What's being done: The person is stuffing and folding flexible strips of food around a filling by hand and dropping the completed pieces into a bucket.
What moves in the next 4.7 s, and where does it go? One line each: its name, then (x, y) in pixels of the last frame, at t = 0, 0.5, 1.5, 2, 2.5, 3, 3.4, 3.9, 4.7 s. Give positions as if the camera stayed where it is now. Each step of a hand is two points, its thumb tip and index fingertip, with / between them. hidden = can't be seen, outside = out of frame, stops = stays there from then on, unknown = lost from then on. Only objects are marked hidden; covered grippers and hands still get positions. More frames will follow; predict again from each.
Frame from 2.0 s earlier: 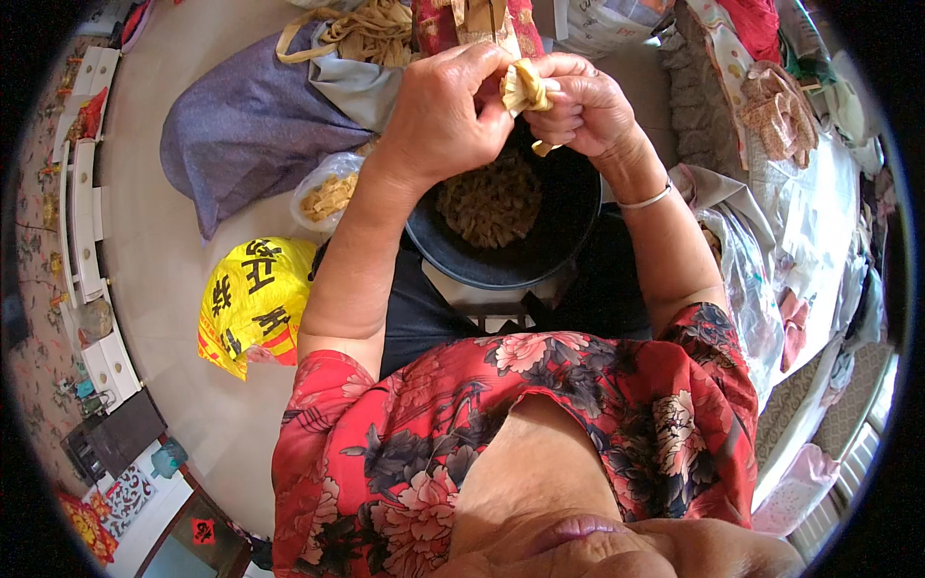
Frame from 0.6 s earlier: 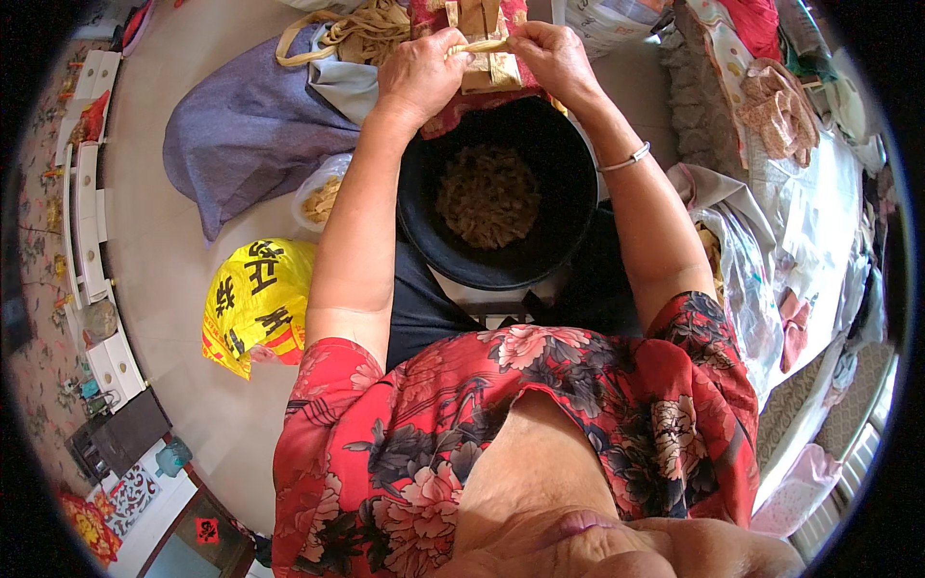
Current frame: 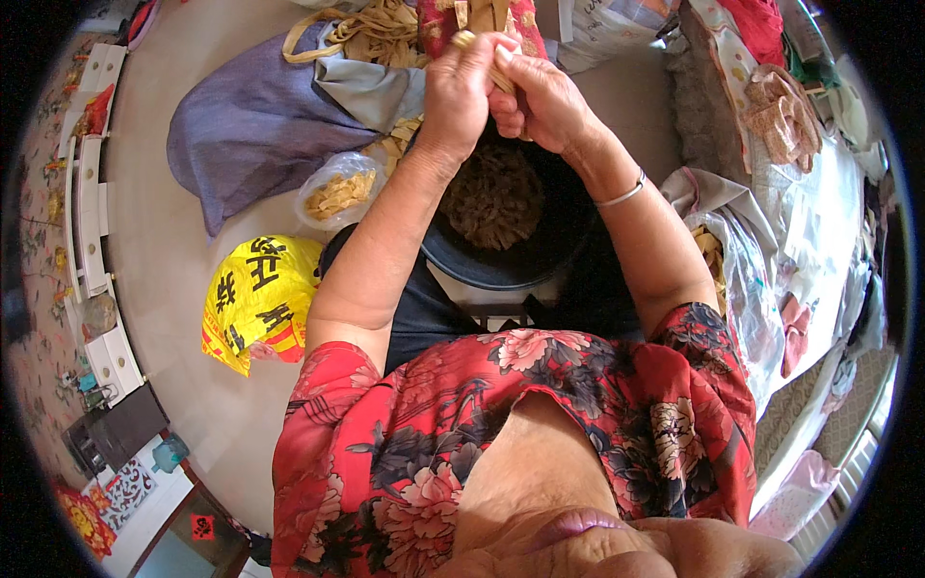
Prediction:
pale yellow tofu skin strip: (499, 77) (499, 75) (507, 83) (513, 80) (527, 76) (518, 109) (495, 23) (535, 122) (529, 150)
left hand: (476, 32)/(507, 42) (466, 46)/(476, 10) (479, 77)/(482, 86) (501, 82)/(485, 75) (464, 77)/(439, 124) (502, 126)/(487, 137) (482, 30)/(473, 24) (502, 39)/(505, 39) (513, 61)/(512, 33)
right hand: (497, 53)/(488, 83) (499, 83)/(486, 89) (503, 91)/(502, 78) (532, 79)/(513, 76) (569, 73)/(559, 75) (537, 101)/(539, 103) (514, 17)/(519, 21) (494, 35)/(492, 63) (507, 73)/(486, 79)

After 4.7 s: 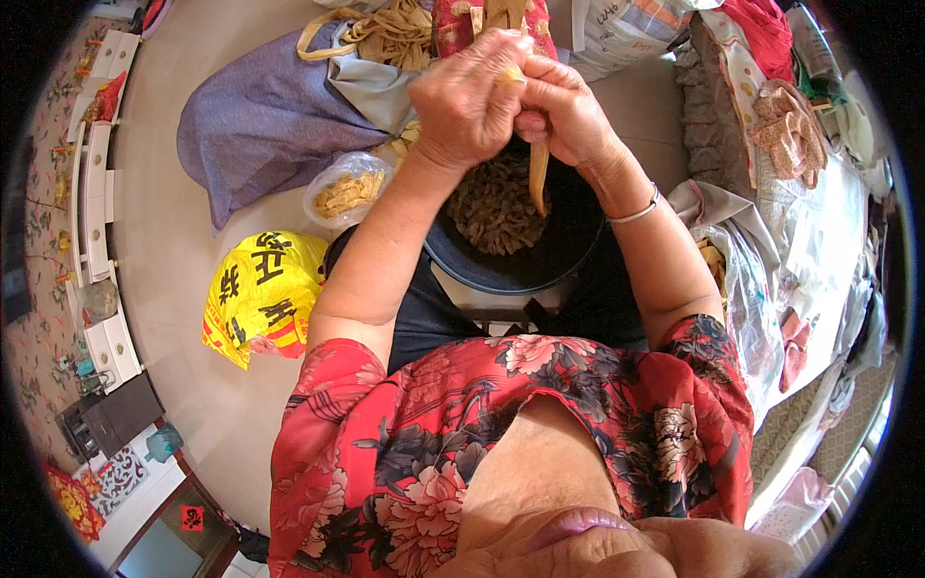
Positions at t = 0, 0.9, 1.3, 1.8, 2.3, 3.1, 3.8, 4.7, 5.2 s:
pale yellow tofu skin strip: (538, 156) (507, 87) (523, 86) (516, 68) (519, 103) (509, 93) (498, 84) (519, 75) (500, 89)
left hand: (525, 69)/(525, 41) (480, 79)/(487, 83) (497, 76)/(485, 73) (451, 51)/(442, 92) (524, 114)/(517, 77) (554, 90)/(547, 109) (439, 24)/(488, 26) (497, 85)/(506, 56) (490, 80)/(490, 84)
right hand: (518, 80)/(498, 86) (505, 92)/(508, 90) (546, 84)/(526, 81) (562, 77)/(550, 82) (534, 100)/(540, 110) (630, 57)/(589, 40) (507, 96)/(502, 121) (526, 78)/(515, 103) (504, 106)/(512, 104)

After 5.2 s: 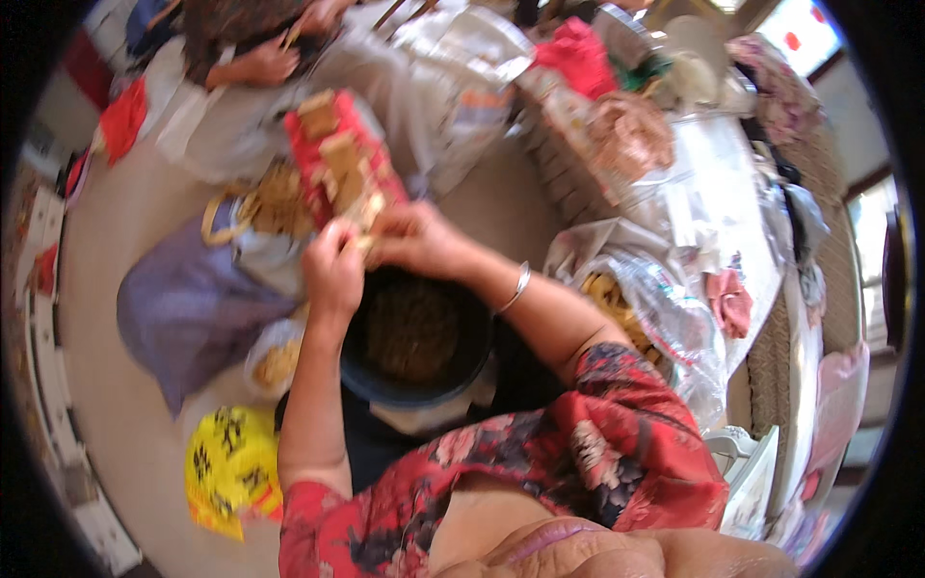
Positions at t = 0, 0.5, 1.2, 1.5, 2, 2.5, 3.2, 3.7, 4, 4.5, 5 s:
pale yellow tofu skin strip: (364, 241) (372, 231) (383, 251) (383, 245) (362, 192) (363, 198) (360, 197) (339, 217) (359, 233) (412, 276) hidden
left hand: (356, 237)/(357, 239) (382, 245)/(369, 241) (370, 251)/(356, 235) (376, 262)/(366, 267) (352, 201)/(344, 199) (367, 208)/(348, 190) (344, 207)/(336, 199) (330, 210)/(354, 222) (346, 221)/(377, 233) (402, 293)/(405, 281) (405, 315)/(403, 287)
right hand: (370, 256)/(377, 251) (379, 226)/(379, 238) (395, 244)/(401, 251) (398, 234)/(405, 233) (382, 182)/(380, 179) (377, 178)/(377, 178) (374, 187)/(378, 185) (397, 238)/(411, 247) (447, 173)/(447, 185) (474, 181)/(479, 200) (489, 302)/(490, 300)

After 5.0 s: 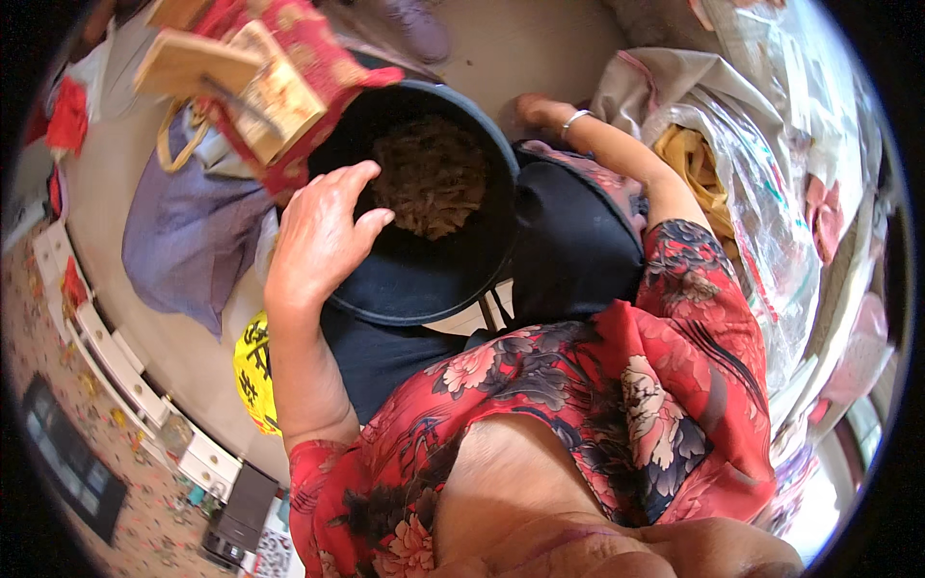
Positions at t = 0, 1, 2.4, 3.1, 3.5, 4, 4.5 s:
pale yellow tofu skin strip: hidden (621, 163) (362, 78) (195, 223) (292, 158) (274, 249) (263, 235)
left hand: (378, 215)/(367, 170) (474, 265)/(468, 225) (319, 157)/(373, 136) (560, 221)/(531, 228) (516, 199)/(500, 199) (142, 241)/(220, 138) (153, 221)/(181, 163)
right hand: (517, 124)/(519, 119) (630, 179)/(631, 167) (732, 193)/(727, 183) (273, 190)/(289, 199) (92, 116)/(115, 166) (202, 202)/(265, 261) (230, 201)/(265, 231)

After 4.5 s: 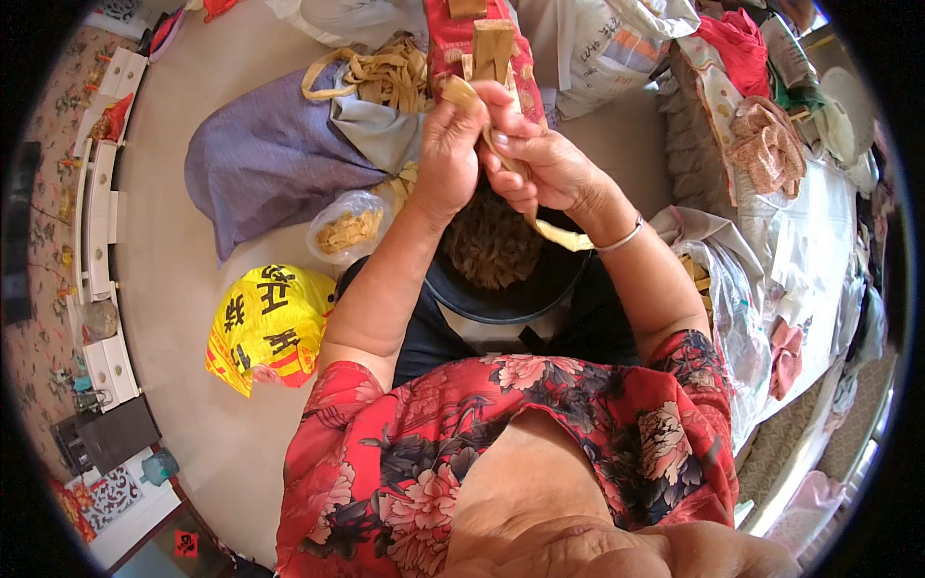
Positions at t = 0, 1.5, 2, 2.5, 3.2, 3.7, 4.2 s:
pale yellow tofu skin strip: (506, 162) (516, 147) (523, 135) (532, 151) (520, 167) (508, 112) (486, 124)
left hand: (470, 94)/(500, 91) (487, 140)/(499, 138) (508, 127)/(495, 129) (497, 146)/(474, 171) (508, 178)/(496, 178) (489, 119)/(475, 113) (446, 81)/(484, 98)
right hand: (496, 132)/(497, 163) (517, 148)/(516, 160) (540, 135)/(527, 137) (557, 141)/(546, 144) (533, 161)/(541, 156) (521, 107)/(532, 106) (493, 127)/(487, 148)

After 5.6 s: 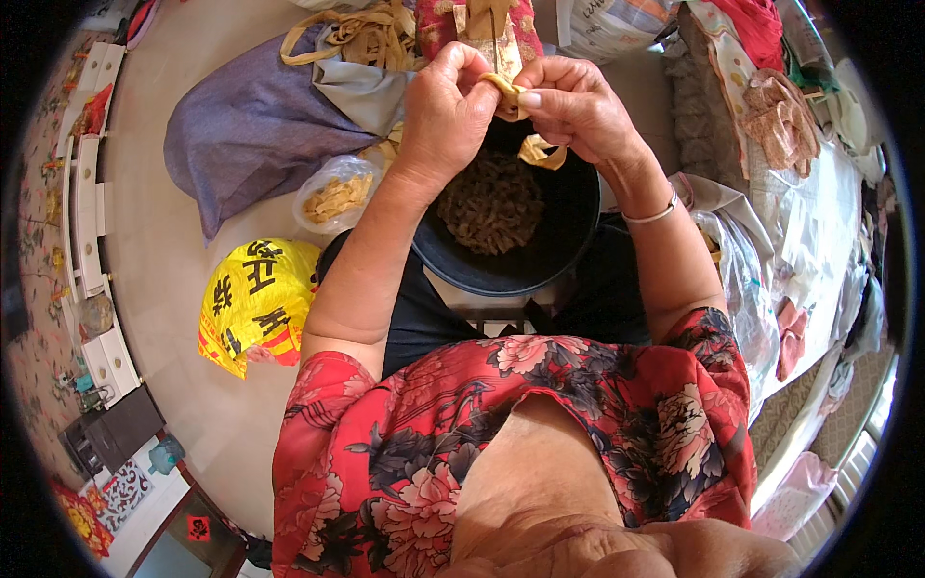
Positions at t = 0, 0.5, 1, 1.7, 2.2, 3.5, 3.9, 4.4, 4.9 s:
pale yellow tofu skin strip: (507, 92) (507, 78) (521, 104) (517, 58) (464, 76) (512, 100) (514, 90) (534, 80) (526, 97)
left hand: (493, 78)/(484, 80) (499, 88)/(491, 103) (513, 117)/(501, 105) (511, 94)/(483, 99) (381, 20)/(421, 27) (485, 83)/(487, 91) (496, 81)/(487, 82) (479, 81)/(459, 112) (505, 111)/(499, 108)
right hand: (523, 96)/(517, 98) (530, 78)/(515, 82) (538, 95)/(539, 100) (522, 58)/(526, 63) (479, 84)/(483, 101) (525, 90)/(513, 87) (536, 78)/(519, 80) (571, 74)/(563, 83) (538, 85)/(538, 85)

